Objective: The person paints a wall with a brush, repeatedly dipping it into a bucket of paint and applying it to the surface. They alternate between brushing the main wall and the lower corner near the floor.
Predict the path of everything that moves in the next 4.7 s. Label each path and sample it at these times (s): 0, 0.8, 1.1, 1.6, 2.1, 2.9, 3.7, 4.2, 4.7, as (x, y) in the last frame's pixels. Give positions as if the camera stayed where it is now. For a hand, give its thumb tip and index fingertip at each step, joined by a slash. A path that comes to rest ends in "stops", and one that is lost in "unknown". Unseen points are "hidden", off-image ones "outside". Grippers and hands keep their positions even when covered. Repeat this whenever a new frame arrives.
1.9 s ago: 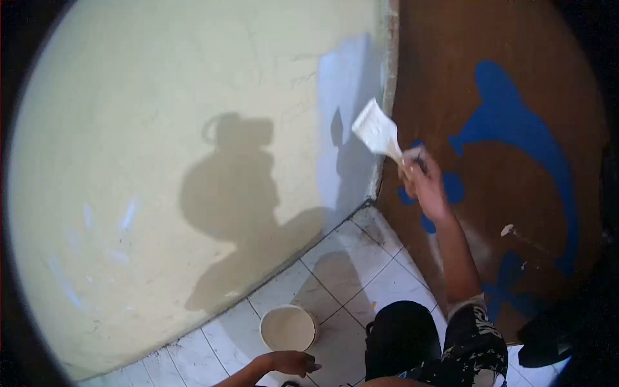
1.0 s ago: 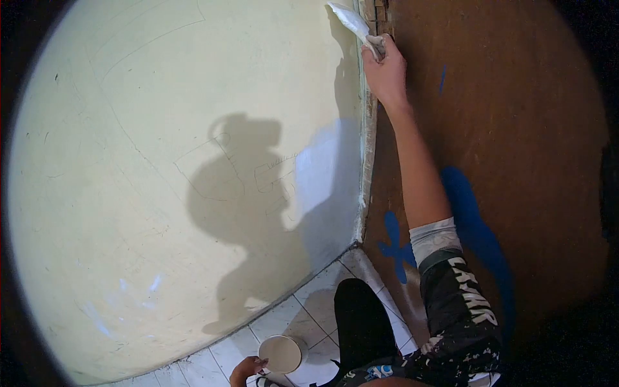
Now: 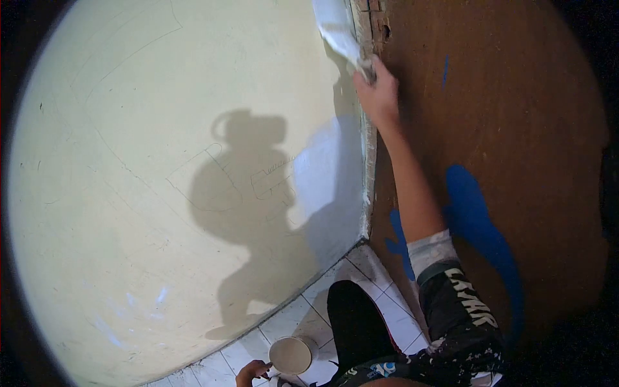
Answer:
wide paintbrush: (347, 47) (352, 77) (358, 146) (350, 38) (357, 137) (357, 125) (345, 38) (343, 152) (339, 22)
right hand: (358, 71)/(367, 62) (364, 97)/(374, 84) (370, 166)/(374, 160) (368, 53)/(360, 58) (372, 152)/(369, 159) (369, 142)/(370, 151) (361, 65)/(367, 52) (356, 176)/(359, 164) (353, 47)/(363, 33)

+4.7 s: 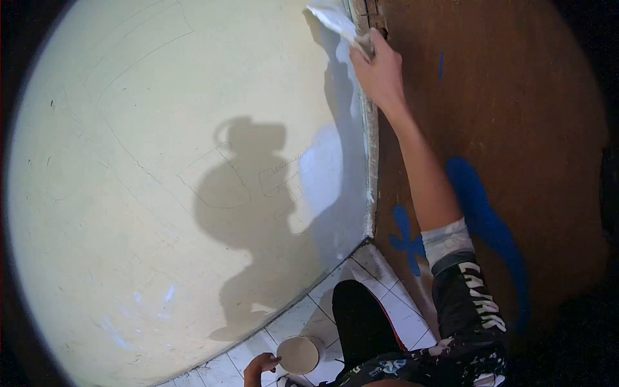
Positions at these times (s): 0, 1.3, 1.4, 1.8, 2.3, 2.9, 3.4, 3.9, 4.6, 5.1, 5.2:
wide paintbrush: (341, 26) (308, 296) (300, 316) (298, 330) (300, 335) (310, 322) (308, 306) (311, 269) (330, 14) (336, 60) (332, 29)
small white paint bucket: (299, 355) (299, 355) (298, 346) (303, 334) (306, 329) stops
left hand: (281, 358)/(275, 363) (282, 363)/(284, 363) (284, 359)/(285, 359) (290, 349)/(289, 349) (292, 344)/(288, 345) (287, 342)/(283, 341) (292, 343)/(286, 344) stops
right hand: (354, 49)/(364, 37) (324, 297)/(326, 294) (317, 314)/(316, 308) (306, 329)/(301, 323) (309, 333)/(305, 329) (321, 316)/(325, 317) (324, 302)/(323, 306) (331, 276)/(324, 285) (349, 36)/(358, 31) (356, 76)/(364, 64) (355, 53)/(362, 39)

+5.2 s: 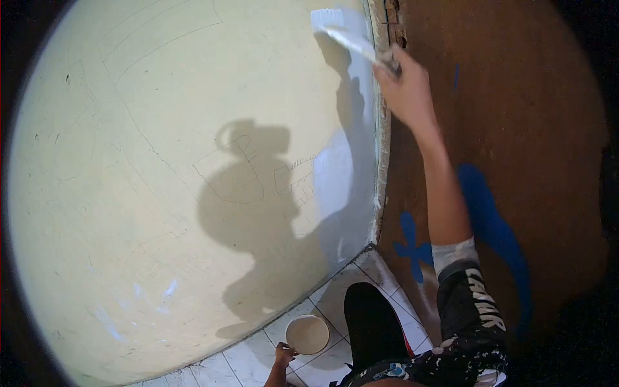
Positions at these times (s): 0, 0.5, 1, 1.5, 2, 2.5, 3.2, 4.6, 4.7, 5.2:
wide paintbrush: (357, 45) (355, 110) (353, 43) (366, 165) (355, 58) (360, 135) (343, 47) (381, 19) (381, 53) (368, 177)
right hand: (377, 69)/(383, 56) (373, 131)/(375, 115) (375, 64)/(380, 50) (383, 175)/(383, 159) (378, 61)/(379, 43) (377, 155)/(378, 141) (367, 55)/(368, 36) (390, 18)/(394, 11) (383, 15)/(386, 7) (379, 191)/(381, 177)

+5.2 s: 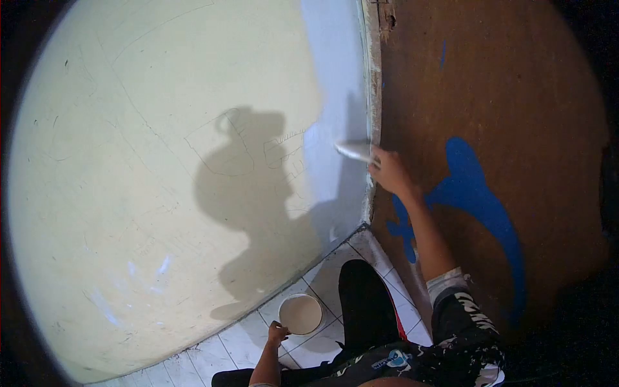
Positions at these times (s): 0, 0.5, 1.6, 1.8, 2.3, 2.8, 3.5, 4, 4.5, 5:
wide paintbrush: (358, 152) (314, 41) (324, 150) (314, 108) (316, 114) (318, 119) (316, 74) (315, 25) (349, 181) (330, 29)
right hand: (370, 166)/(371, 152) (339, 32)/(342, 23) (341, 153)/(341, 141) (328, 97)/(327, 80) outside (337, 149)/(338, 139) (337, 66)/(339, 51) (336, 52)/(345, 39) (361, 191)/(361, 180) (355, 29)/(355, 17)

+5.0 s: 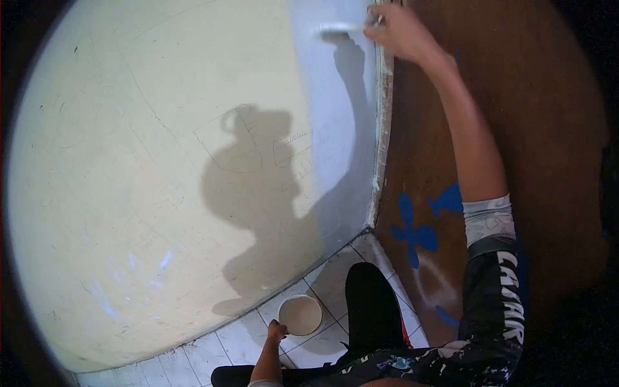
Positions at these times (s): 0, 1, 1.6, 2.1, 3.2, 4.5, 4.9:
wide paintbrush: (345, 29) (344, 221) (322, 277) (303, 304) (302, 311) (299, 277) (304, 182)
left hand: (286, 327)/(282, 324) (286, 327)/(281, 326) (289, 315)/(284, 314) (286, 316)/(283, 316) (288, 314)/(284, 311) (281, 316)/(276, 311) (282, 316)/(277, 312)
right hand: (371, 31)/(371, 18) (354, 228)/(357, 219) (334, 277)/(332, 270) (312, 303)/(308, 300) (311, 310)/(307, 306) (312, 269)/(315, 273) (331, 207)/(331, 204)

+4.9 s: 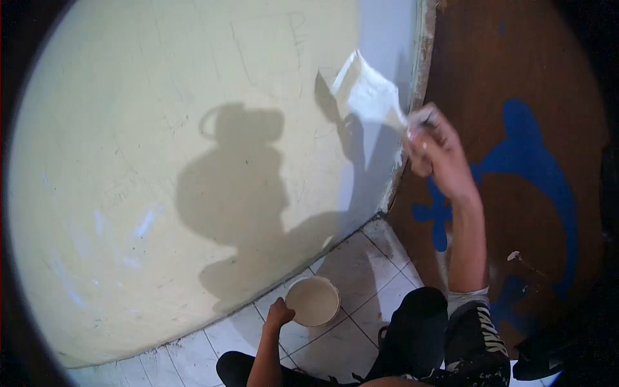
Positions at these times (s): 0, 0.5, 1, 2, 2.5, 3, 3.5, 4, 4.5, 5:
wide paintbrush: (376, 99) outside outside outside (361, 41) (362, 108) (363, 93) (365, 78) (362, 141) hidden
right hand: (411, 131)/(408, 131) outside (397, 4)/outside (418, 20)/(423, 6) (386, 64)/(390, 48) (385, 103)/(386, 93) outside (380, 110)/(384, 98) (383, 146)/(380, 133) outside

